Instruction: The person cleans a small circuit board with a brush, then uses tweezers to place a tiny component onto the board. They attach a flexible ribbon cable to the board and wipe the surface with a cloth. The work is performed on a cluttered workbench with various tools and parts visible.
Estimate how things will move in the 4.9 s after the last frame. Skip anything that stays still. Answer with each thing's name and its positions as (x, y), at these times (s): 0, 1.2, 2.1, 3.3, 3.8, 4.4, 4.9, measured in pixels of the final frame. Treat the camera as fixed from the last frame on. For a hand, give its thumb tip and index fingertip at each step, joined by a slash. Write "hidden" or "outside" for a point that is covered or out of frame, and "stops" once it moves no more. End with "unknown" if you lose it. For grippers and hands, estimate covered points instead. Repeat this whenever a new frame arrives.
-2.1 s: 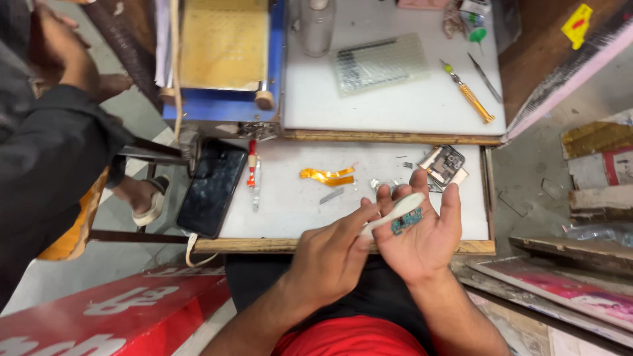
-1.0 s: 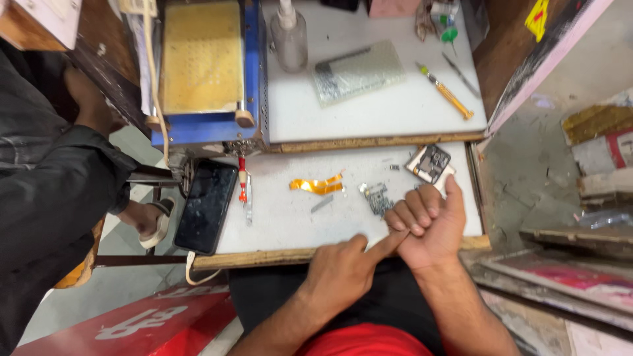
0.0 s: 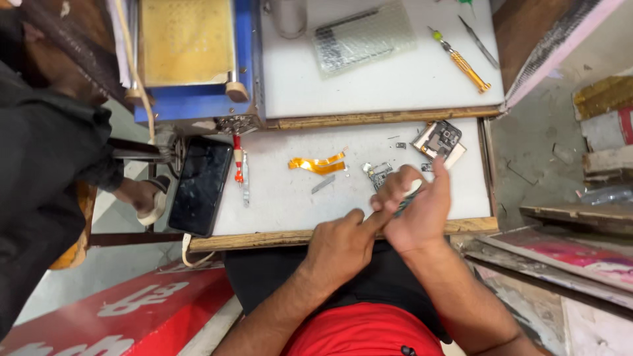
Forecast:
white toothbrush: (405, 196) (399, 198) (360, 186) (331, 207) (334, 216) (327, 198) (339, 195)
small teal circuit board: (407, 203) hidden (367, 199) (344, 202) (341, 199) (353, 212) (379, 184)
left hand: (372, 233)/(392, 209) (364, 235)/(391, 206) (355, 199)/(353, 177) (323, 244)/(323, 207) (328, 256)/(328, 216) (340, 208)/(344, 204) (342, 206)/(336, 191)
right hand: (444, 159)/(416, 193) (432, 153)/(406, 185) (378, 191)/(359, 176) (349, 211)/(352, 198) (349, 209)/(353, 197) (353, 219)/(345, 182) (379, 175)/(363, 164)

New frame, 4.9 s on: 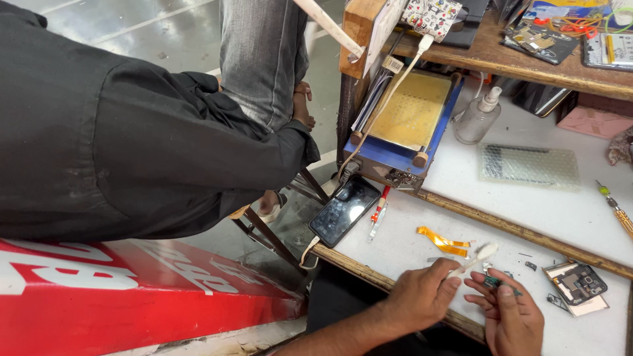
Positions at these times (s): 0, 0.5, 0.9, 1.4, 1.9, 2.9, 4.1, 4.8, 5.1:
white toothbrush: (457, 273) (461, 272) (457, 274) (453, 277) (452, 271) (446, 264) (466, 277) (476, 286) (479, 289)
small teal circuit board: (498, 285) (475, 282) (481, 282) (488, 281) (495, 281) (492, 278) (488, 298) (509, 301) (505, 294)
left hand: (457, 282)/(454, 269) (431, 288)/(458, 266) (438, 284)/(481, 271) (434, 284)/(477, 275) (436, 280)/(462, 253) (433, 274)/(458, 246) (445, 293)/(467, 266) (451, 298)/(489, 280) (451, 301)/(491, 283)
right hand: (503, 277)/(488, 261) (485, 281)/(472, 261) (484, 289)/(472, 269) (481, 292)/(470, 272) (496, 285)/(498, 260) (491, 287)/(497, 266) (500, 303)/(481, 284) (514, 307)/(501, 289) (515, 305)/(504, 287)

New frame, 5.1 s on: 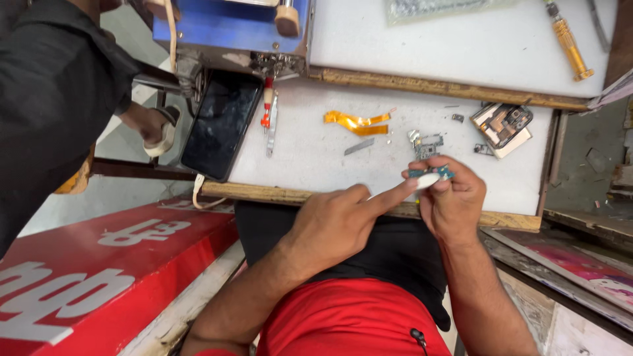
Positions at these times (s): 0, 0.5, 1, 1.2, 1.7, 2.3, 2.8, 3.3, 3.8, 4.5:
white toothbrush: (404, 189) (392, 197) (373, 206) (362, 191) (381, 198) (370, 185) (373, 191) (383, 195) (389, 194) (404, 190)
small teal circuit board: (431, 173) (401, 187) (424, 185) (422, 187) (421, 196) (413, 191) (424, 188) (437, 184) (410, 187) (431, 183)
left hand: (376, 209)/(416, 181) (377, 212)/(423, 186) (360, 215)/(405, 191) (368, 204)/(376, 163) (407, 207)/(402, 176) (395, 188)/(393, 197) (368, 204)/(405, 183) (375, 208)/(419, 186) (377, 209)/(422, 187) (374, 210)/(417, 183)
right hand: (443, 185)/(430, 162) (418, 183)/(405, 176) (439, 193)/(425, 172) (435, 194)/(423, 173) (424, 207)/(417, 187) (425, 208)/(411, 176) (425, 197)/(409, 180) (435, 196)/(419, 177) (428, 193)/(412, 179) (435, 193)/(416, 176)

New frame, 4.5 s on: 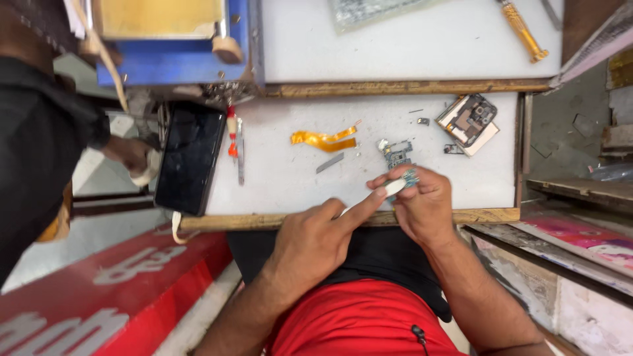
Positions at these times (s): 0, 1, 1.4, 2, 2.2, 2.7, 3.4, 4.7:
white toothbrush: (374, 198) (361, 204) (358, 203) (284, 139) (265, 134) (270, 152) stops
small teal circuit board: (405, 183) (400, 191) (400, 183) (411, 185) (411, 189) (387, 197) (375, 196) (365, 177)
left hand: (351, 218)/(386, 188) (351, 220)/(387, 189) (348, 219)/(384, 187) (276, 176)/(281, 138) (261, 158)/(258, 130) (374, 216)/(372, 179) (364, 206)/(368, 183) (257, 142)/(243, 131)
right hand: (410, 194)/(390, 178) (403, 196)/(384, 183) (407, 192)/(384, 177) (422, 191)/(405, 174) (423, 202)/(408, 179) (391, 212)/(386, 186) (379, 205)/(384, 187) (375, 183)/(372, 173)

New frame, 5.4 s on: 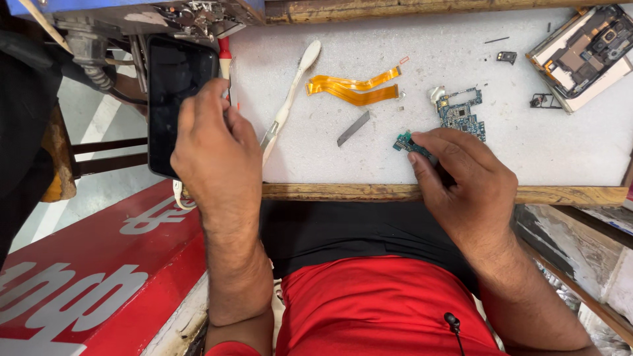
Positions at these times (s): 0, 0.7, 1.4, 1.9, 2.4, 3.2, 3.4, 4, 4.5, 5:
left hand: (233, 112)/(219, 83) (235, 101)/(224, 83) (380, 167)/(390, 143) (382, 171)/(391, 145) (383, 168)/(391, 143) (382, 167)/(390, 141) (382, 168)/(392, 145) (383, 169)/(392, 146) (386, 171)/(395, 154) (384, 173)/(395, 156)

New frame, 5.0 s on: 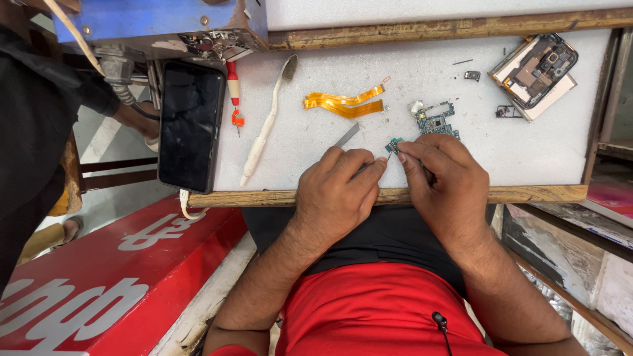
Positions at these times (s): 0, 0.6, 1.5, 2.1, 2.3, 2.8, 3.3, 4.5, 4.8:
curved silver tweezers: (387, 157) (384, 156) (286, 154) stops
flat grey metal blade: (347, 134) (347, 134) (347, 134) (355, 143) (353, 143) (369, 155) hidden hidden hidden
left hand: (374, 178)/(383, 161) (375, 175)/(381, 159) (348, 154)/(339, 137) (352, 160)/(348, 145) (351, 154)/(345, 143) (363, 170)/(365, 146) (378, 171)/(383, 153) stops

